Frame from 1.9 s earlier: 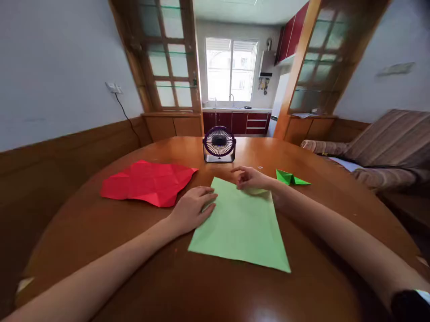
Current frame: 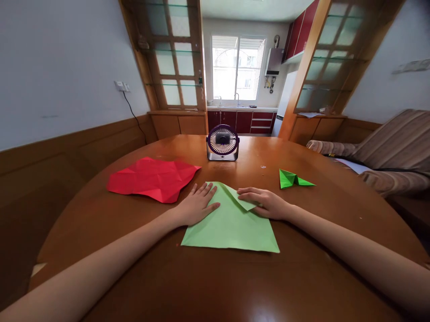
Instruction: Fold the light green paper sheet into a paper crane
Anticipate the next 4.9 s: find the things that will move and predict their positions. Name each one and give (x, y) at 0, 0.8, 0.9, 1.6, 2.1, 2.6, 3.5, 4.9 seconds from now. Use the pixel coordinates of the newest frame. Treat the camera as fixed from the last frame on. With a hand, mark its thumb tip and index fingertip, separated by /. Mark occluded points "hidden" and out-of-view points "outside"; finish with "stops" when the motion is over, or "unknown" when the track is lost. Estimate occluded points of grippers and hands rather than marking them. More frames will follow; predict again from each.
left hand: (219, 204)/(217, 187) (227, 199)/(233, 189) unknown
right hand: (252, 207)/(238, 200) (248, 221)/(233, 205) (248, 222)/(233, 205) (248, 223)/(232, 210) (248, 223)/(233, 209) unknown

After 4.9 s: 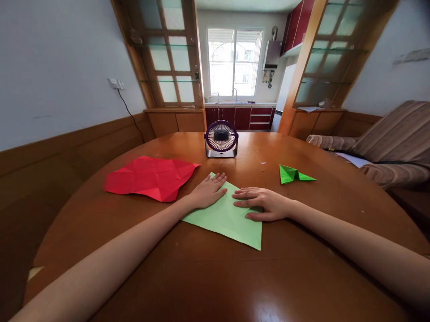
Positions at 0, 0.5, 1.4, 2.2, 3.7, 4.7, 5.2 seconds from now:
left hand: (227, 189)/(228, 177) (225, 189)/(234, 182) (226, 189)/(233, 183) (233, 204)/(231, 178) (233, 198)/(228, 176) (230, 194)/(218, 171) (224, 190)/(232, 183)

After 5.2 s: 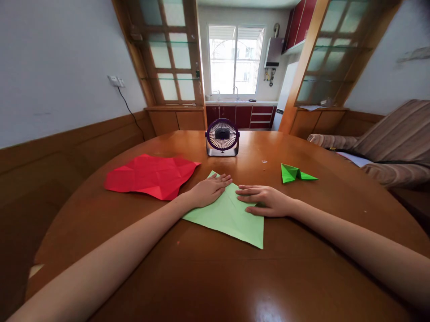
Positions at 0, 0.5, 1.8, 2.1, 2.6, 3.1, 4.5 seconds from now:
left hand: (226, 188)/(233, 181) (225, 189)/(234, 182) (222, 181)/(230, 180) (220, 180)/(226, 177) (217, 177)/(222, 176) (213, 177)/(220, 174) (218, 178)/(212, 170)

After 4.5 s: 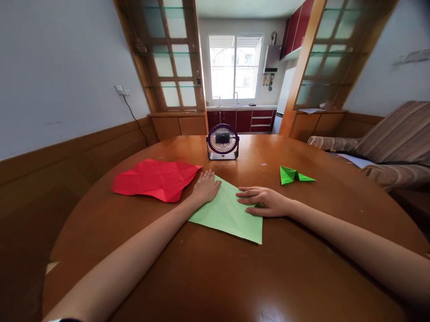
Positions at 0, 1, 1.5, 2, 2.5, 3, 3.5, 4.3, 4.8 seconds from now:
light green paper sheet: (228, 210) (228, 210) (229, 212) (227, 210) (227, 211) (238, 205) (233, 182) (229, 185) (228, 183)
left hand: (219, 180)/(213, 173) (219, 181)/(220, 178) (228, 192)/(235, 188) (216, 180)/(221, 177) (215, 180)/(212, 172) (221, 182)/(224, 183) (206, 174)/(208, 169) (218, 203)/(221, 192) (220, 204)/(222, 201)
right hand: (249, 214)/(237, 203) (250, 213)/(237, 204) (250, 213)/(237, 203) (250, 214)/(237, 204) (250, 215)/(236, 193) (256, 180)/(252, 182) (251, 195)/(241, 191) (248, 214)/(237, 200) (248, 202)/(245, 202)

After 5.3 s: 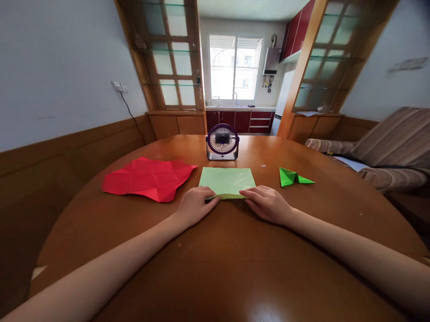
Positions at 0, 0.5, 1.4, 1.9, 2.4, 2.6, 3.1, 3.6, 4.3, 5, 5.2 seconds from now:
left hand: (220, 196)/(219, 201) (220, 197)/(219, 201) (221, 189)/(223, 188) (220, 191)/(220, 185) (227, 197)/(232, 182) (228, 196)/(232, 178) (228, 198)/(236, 186) (230, 203)/(235, 188) (224, 202)/(226, 203) (216, 191)/(221, 184) (221, 193)/(224, 187)
right hand: (249, 201)/(239, 194) (249, 199)/(238, 196) (243, 187)/(235, 177) (248, 188)/(246, 188) (248, 186)/(247, 187) (248, 185)/(247, 187) (245, 192)/(245, 182) (247, 188)/(250, 171) (248, 186)/(248, 175) (246, 190)/(246, 188) (246, 190)/(246, 191)

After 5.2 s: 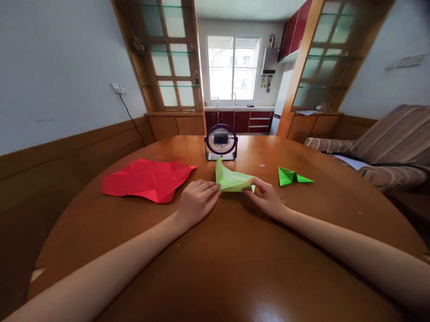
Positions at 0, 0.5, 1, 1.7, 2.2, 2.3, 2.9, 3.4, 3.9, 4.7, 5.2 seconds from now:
light green paper sheet: (230, 180) (232, 179) (224, 178) (218, 178) (218, 175) (216, 172) (205, 181) (207, 179) (213, 179) (212, 179) (223, 176)
left hand: (219, 193)/(222, 187) (219, 195)/(227, 185) (220, 197)/(224, 193) (221, 195)/(223, 193) (223, 197)/(228, 193) (223, 198)/(228, 193) (223, 198)/(227, 195) (224, 199)/(228, 195) (227, 201)/(232, 199) (226, 205)/(232, 201) (215, 199)/(219, 197)
right hand: (244, 190)/(244, 191) (245, 191)/(244, 188) (244, 197)/(236, 189) (243, 195)/(239, 191) (243, 198)/(238, 196) (242, 197)/(238, 197) (246, 193)/(249, 198) (242, 197)/(238, 198) (240, 200)/(236, 201) (242, 205)/(241, 206) (248, 199)/(246, 199)

